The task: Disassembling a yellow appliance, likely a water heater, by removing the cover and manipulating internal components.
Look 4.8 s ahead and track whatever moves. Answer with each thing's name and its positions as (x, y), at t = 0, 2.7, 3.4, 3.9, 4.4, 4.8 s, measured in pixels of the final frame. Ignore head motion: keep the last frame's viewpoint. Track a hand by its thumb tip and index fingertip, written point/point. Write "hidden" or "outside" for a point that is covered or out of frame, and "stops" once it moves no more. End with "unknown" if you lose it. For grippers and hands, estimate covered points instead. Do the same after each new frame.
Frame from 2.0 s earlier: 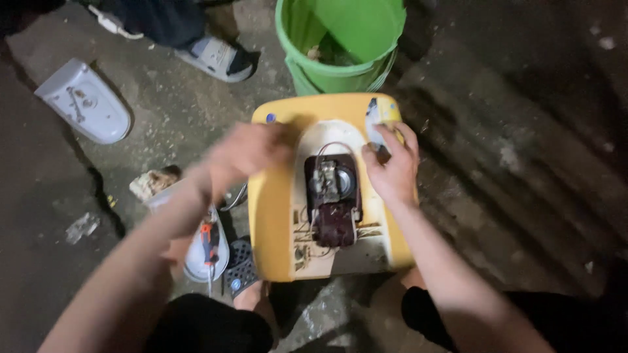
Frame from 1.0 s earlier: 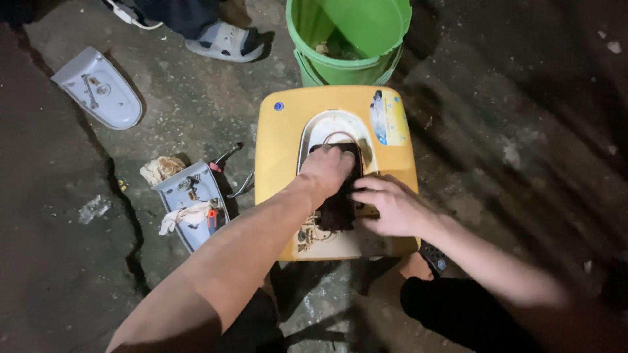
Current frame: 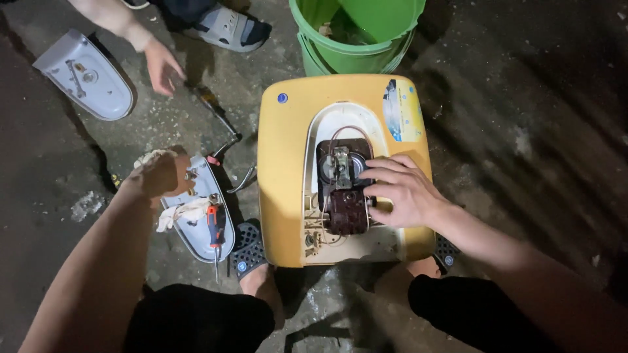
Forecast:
metal socket wrench: (76, 79) (76, 79) (76, 79) (76, 79) (146, 152) (170, 127)
left hand: (195, 179)/(186, 165) (193, 176)/(170, 163) (199, 175)/(181, 168) (186, 194)/(167, 187) (161, 177)/(155, 172) (168, 190)/(156, 183)

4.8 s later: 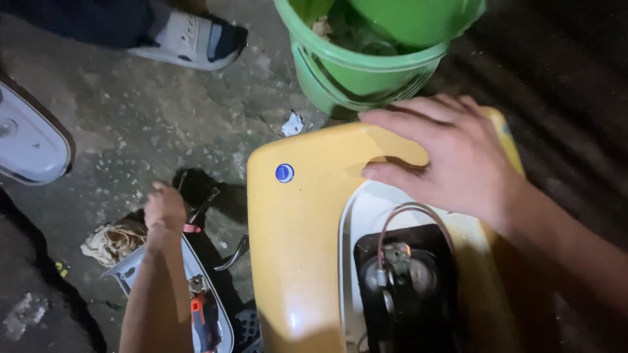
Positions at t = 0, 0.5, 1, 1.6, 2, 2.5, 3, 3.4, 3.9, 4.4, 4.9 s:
metal socket wrench: (165, 139) (199, 96) (328, 203) (345, 194) (350, 191) (350, 189) (352, 184) (355, 189) (353, 188) stops
left hand: (169, 197)/(158, 190) (209, 122)/(202, 112) (336, 198)/(325, 192) (352, 203)/(344, 193) (349, 200)/(341, 183) (348, 196)/(339, 181) (356, 191)/(355, 178) (356, 194)/(357, 185) (350, 191)/(353, 180) (346, 183)/(347, 173) (341, 182)/(345, 167)
right hand: (369, 166)/(371, 112) (350, 140)/(350, 100) (395, 239)/(386, 221) (371, 240)/(377, 228) (363, 251)/(365, 220) (367, 204)/(363, 201) (362, 203)/(360, 195) (356, 205)/(359, 201) (360, 202)/(349, 190) (382, 175)/(373, 165) (370, 197)/(367, 180)

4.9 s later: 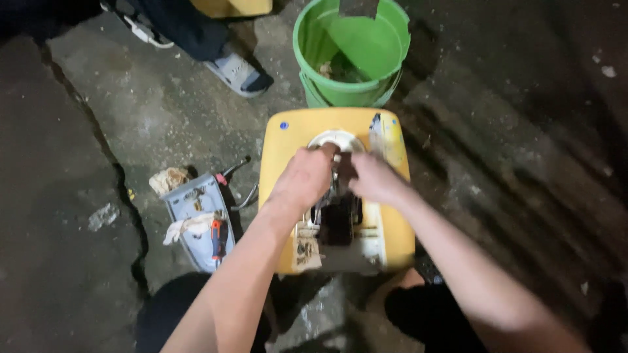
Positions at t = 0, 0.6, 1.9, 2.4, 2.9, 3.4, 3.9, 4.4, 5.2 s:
metal socket wrench: (336, 165) (335, 169) hidden hidden hidden hidden (345, 152) (334, 147) (339, 160)
left hand: (327, 164)/(332, 154) (327, 168)/(336, 158) (331, 171)/(343, 158) (334, 171)/(340, 159) (334, 166)/(326, 165) (329, 165)/(334, 153) (342, 152)/(343, 145) (339, 151)/(339, 141) (337, 163)/(335, 157)
right hand: (352, 184)/(350, 171) (335, 187)/(336, 182) (340, 187)/(339, 187) (340, 186)/(340, 188) (340, 184)/(345, 191) (340, 182)/(346, 189) (357, 180)/(352, 175) (347, 182)/(342, 172) (331, 186)/(336, 179)

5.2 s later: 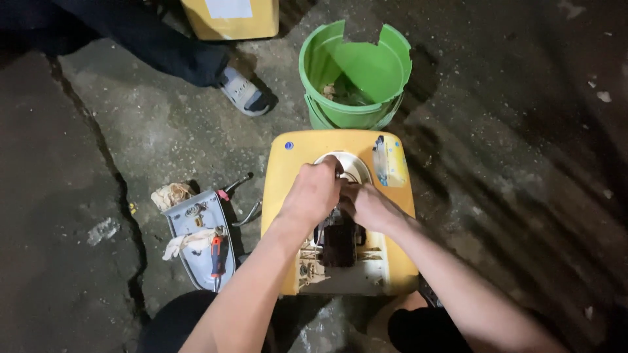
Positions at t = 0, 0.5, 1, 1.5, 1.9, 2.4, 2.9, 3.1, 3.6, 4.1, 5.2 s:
right hand: (332, 201)/(337, 194) (333, 199)/(340, 194) (335, 201)/(338, 196) (332, 200)/(337, 194) (335, 202)/(339, 200) (340, 205)/(343, 204) (332, 199)/(340, 196) (332, 201)/(343, 199) (331, 200)/(341, 198) (331, 200)/(341, 198) (340, 207)/(351, 208)

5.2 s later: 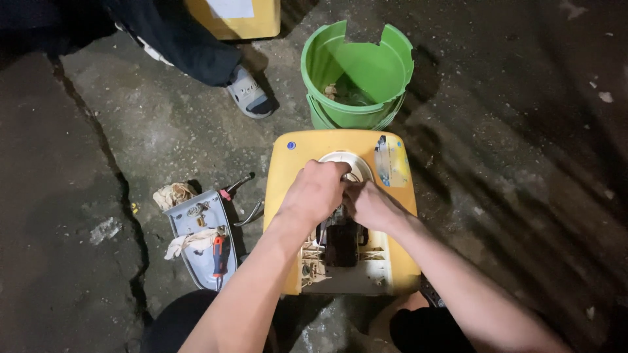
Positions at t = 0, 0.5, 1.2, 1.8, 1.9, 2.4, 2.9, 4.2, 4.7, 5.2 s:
metal socket wrench: (345, 178) (344, 180) (343, 182) (326, 177) (323, 176) (306, 171) (311, 171) (315, 171) (310, 169) (338, 184)
left hand: (340, 183)/(343, 183) (339, 186)/(341, 183) (338, 184)/(339, 185) (335, 185)/(341, 187) (336, 185)/(341, 187) (310, 175)/(314, 160) (311, 176)/(316, 160) (319, 173)/(320, 156) (313, 173)/(316, 157) (336, 190)/(338, 180)
right hand: (342, 208)/(352, 210) (342, 214)/(348, 212) (347, 210)/(350, 201) (346, 208)/(345, 196) (348, 209)/(347, 197) (332, 214)/(343, 205) (335, 202)/(347, 198) (358, 225)/(354, 216) (360, 229)/(360, 226) (350, 208)/(357, 200)

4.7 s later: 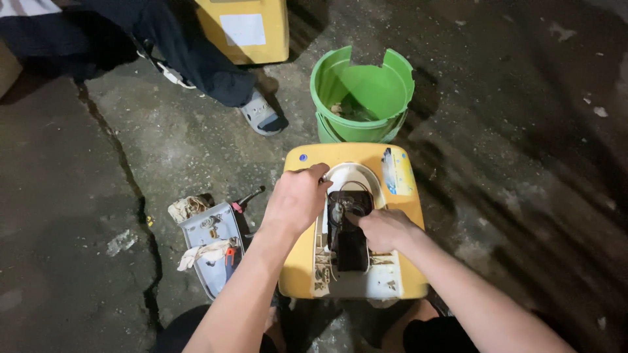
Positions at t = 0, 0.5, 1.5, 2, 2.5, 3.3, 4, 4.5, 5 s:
metal socket wrench: (323, 180) (349, 194) hidden hidden hidden hidden hidden hidden (338, 183)
left hand: (327, 184)/(328, 169) (347, 200)/(349, 191) (349, 201)/(351, 200) (348, 200)/(351, 201) (351, 201)/(353, 202) (349, 204)/(351, 202) (342, 203)/(348, 199) (342, 207)/(349, 201) (332, 170)/(333, 156)
right hand: (369, 239)/(369, 237) (360, 217)/(366, 210) (356, 216)/(359, 210) (351, 211)/(357, 213) (356, 213)/(362, 214) (357, 218)/(360, 209) (356, 219)/(361, 209) (352, 207)/(365, 212) (364, 228)/(367, 223)

